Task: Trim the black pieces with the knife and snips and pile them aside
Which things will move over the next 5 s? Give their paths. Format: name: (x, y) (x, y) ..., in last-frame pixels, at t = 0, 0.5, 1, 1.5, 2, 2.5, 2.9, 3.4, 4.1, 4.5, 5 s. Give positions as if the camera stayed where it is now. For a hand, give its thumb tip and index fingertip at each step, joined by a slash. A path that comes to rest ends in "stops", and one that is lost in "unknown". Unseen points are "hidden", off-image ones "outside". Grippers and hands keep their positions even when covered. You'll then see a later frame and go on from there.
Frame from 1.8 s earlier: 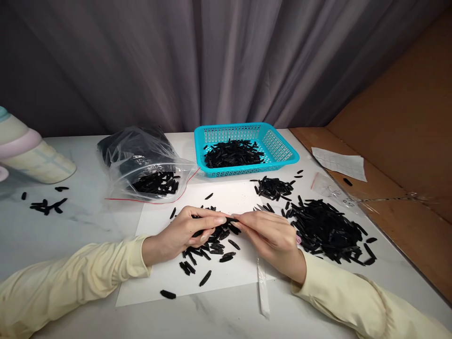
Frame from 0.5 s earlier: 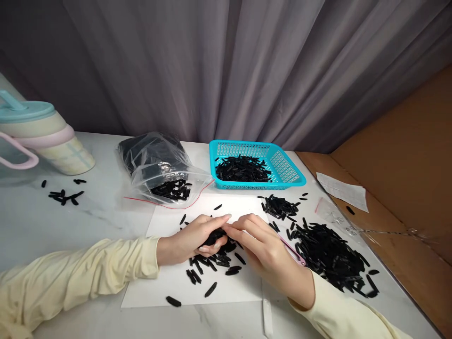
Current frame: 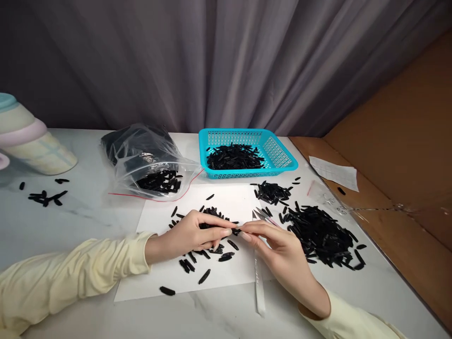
handful of black pieces: (207, 227) (207, 233) (206, 233) (205, 235) (206, 238) (206, 237) (206, 238) (206, 238) (207, 239) (207, 238) (205, 243)
small black piece: (237, 230) (235, 233) (234, 233) (234, 233) (232, 237) (233, 237) stops
left hand: (229, 231)/(237, 229) (229, 235)/(236, 230) (228, 235)/(236, 234) (226, 235)/(235, 230) (226, 237)/(235, 232) stops
right hand: (245, 234)/(239, 234) (242, 237)/(239, 233) (241, 236)/(241, 234) (241, 238)/(243, 231) (240, 239)/(243, 231) (239, 241)/(240, 229) (239, 240)/(238, 229) (240, 235)/(238, 230) (242, 238)/(240, 231) (241, 239)/(240, 231) (241, 243)/(241, 229)

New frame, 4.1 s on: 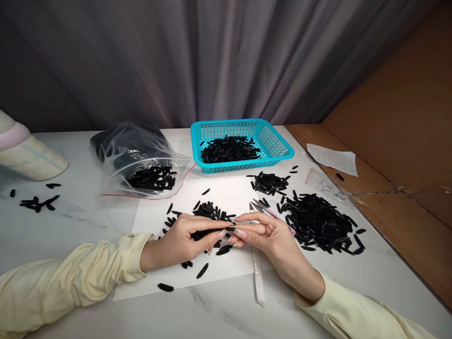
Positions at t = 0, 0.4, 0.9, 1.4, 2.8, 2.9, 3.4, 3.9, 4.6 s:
handful of black pieces: (202, 234) (202, 232) (201, 237) (202, 234) (203, 227) (203, 226) (203, 235) (199, 238) (192, 251)
left hand: (224, 232)/(235, 224) (223, 232)/(235, 226) (221, 233)/(235, 228) (222, 232)/(234, 226) (222, 229)/(225, 209) (222, 231)/(224, 207) (225, 243)/(222, 225) (221, 241)/(225, 237) (217, 244)/(232, 237)
right hand: (237, 230)/(236, 223) (236, 231)/(236, 223) (236, 235)/(237, 221) (236, 232)/(234, 220) (233, 162)/(231, 152) (230, 184)/(224, 182) (230, 240)/(211, 217) (244, 244)/(235, 227) (235, 244)/(241, 231)

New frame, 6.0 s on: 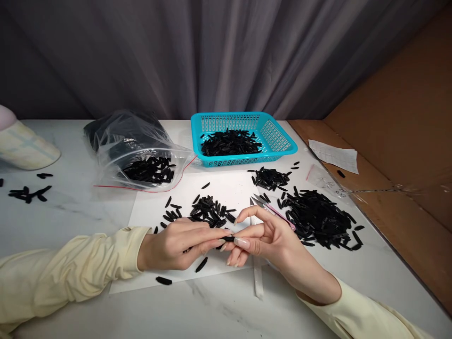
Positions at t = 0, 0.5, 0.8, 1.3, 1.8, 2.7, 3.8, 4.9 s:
clear plastic sleeve with white strip: (258, 266) (258, 266) (258, 266) (258, 266) (258, 266) (260, 256) (317, 208) (301, 215)
handful of black pieces: (189, 250) (189, 250) (189, 250) (190, 249) (194, 245) (195, 216) (192, 222) (192, 221)
small black piece: (228, 239) (230, 238) (230, 237) (229, 237) (225, 238) (223, 212) (224, 209) (220, 208)
left hand: (216, 240)/(233, 235) (218, 241)/(232, 233) (218, 240)/(234, 233) (218, 240)/(234, 234) (219, 241)/(238, 226) (221, 210)/(223, 225) (220, 208)/(219, 224) (218, 206)/(207, 225)
right hand: (238, 236)/(239, 225) (236, 239)/(241, 225) (237, 240)/(241, 224) (234, 241)/(237, 221) (235, 238)/(238, 219) (268, 221)/(263, 229) (238, 217)/(244, 224) (229, 212)/(238, 220)

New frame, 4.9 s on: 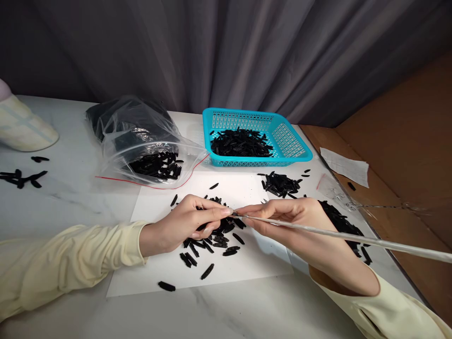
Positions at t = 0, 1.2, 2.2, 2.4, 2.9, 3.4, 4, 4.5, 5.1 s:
clear plastic sleeve with white strip: (335, 235) (320, 264) (263, 279) (328, 254) (326, 205) (322, 207) (318, 204) (322, 204) (312, 278)
left hand: (231, 211)/(219, 231) (231, 208)/(218, 226) (232, 204)/(228, 218) (232, 205)/(230, 216) (231, 207)/(214, 222) (232, 208)/(215, 223) (231, 208)/(227, 222) (231, 208)/(226, 222) (231, 207)/(216, 222)
right hand: (246, 220)/(255, 230) (246, 218)/(249, 235) (247, 227)/(234, 225) (249, 208)/(252, 221) (244, 210)/(258, 219) (243, 212)/(256, 220) (242, 214)/(256, 221) (244, 213)/(259, 221) (244, 220)/(240, 227)

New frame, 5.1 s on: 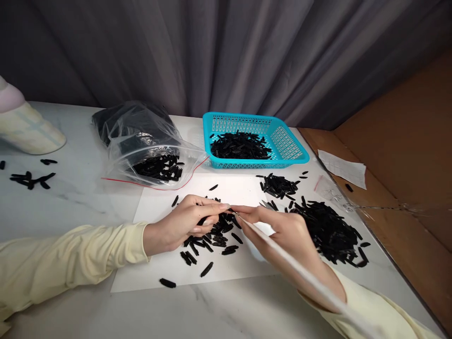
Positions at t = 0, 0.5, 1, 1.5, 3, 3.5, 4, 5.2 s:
clear plastic sleeve with white strip: (304, 273) (258, 246) hidden hidden (276, 277) stops
left hand: (229, 207)/(215, 221) (255, 140)/(242, 155) (260, 207)/(275, 194) (263, 241)/(271, 223) (252, 239)/(265, 235) (249, 239)/(274, 231) (247, 239)/(277, 230) (248, 241)/(282, 232)
right hand: (242, 220)/(238, 226) (266, 217)/(252, 207) (279, 224)/(267, 213) (255, 245)/(240, 244) (267, 248)/(255, 245) (265, 246)/(257, 250) (268, 245)/(257, 246) (268, 245)/(255, 244)

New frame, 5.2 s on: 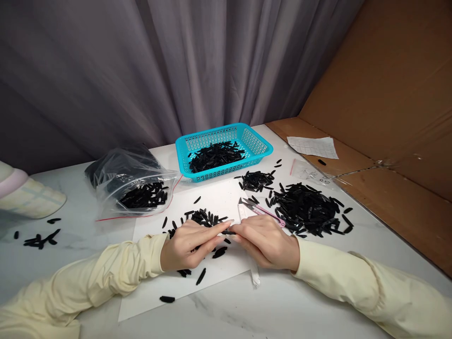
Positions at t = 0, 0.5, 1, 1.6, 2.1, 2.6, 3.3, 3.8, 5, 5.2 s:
handful of black pieces: hidden hidden (198, 246) (194, 226) (197, 219) (200, 222) (197, 219) (202, 237) (201, 230) (199, 228)
small black piece: (229, 232) (228, 232) (229, 231) (234, 193) hidden hidden hidden hidden hidden hidden
left hand: (220, 238)/(237, 221) (218, 235)/(236, 218) (219, 236)/(236, 220) (212, 213)/(225, 200) (200, 189)/(218, 200) (205, 194)/(220, 209) (213, 207)/(225, 210) (219, 229)/(233, 216) (220, 223)/(229, 216) (220, 222)/(228, 215)
right hand: (237, 237)/(232, 239) (237, 237)/(229, 237) (238, 235)/(229, 234) (239, 195)/(234, 195) (205, 206)/(204, 207) (205, 220)/(202, 226) (226, 217)/(232, 222) (230, 214)/(233, 220) (230, 217)/(230, 215) (233, 214)/(231, 212)

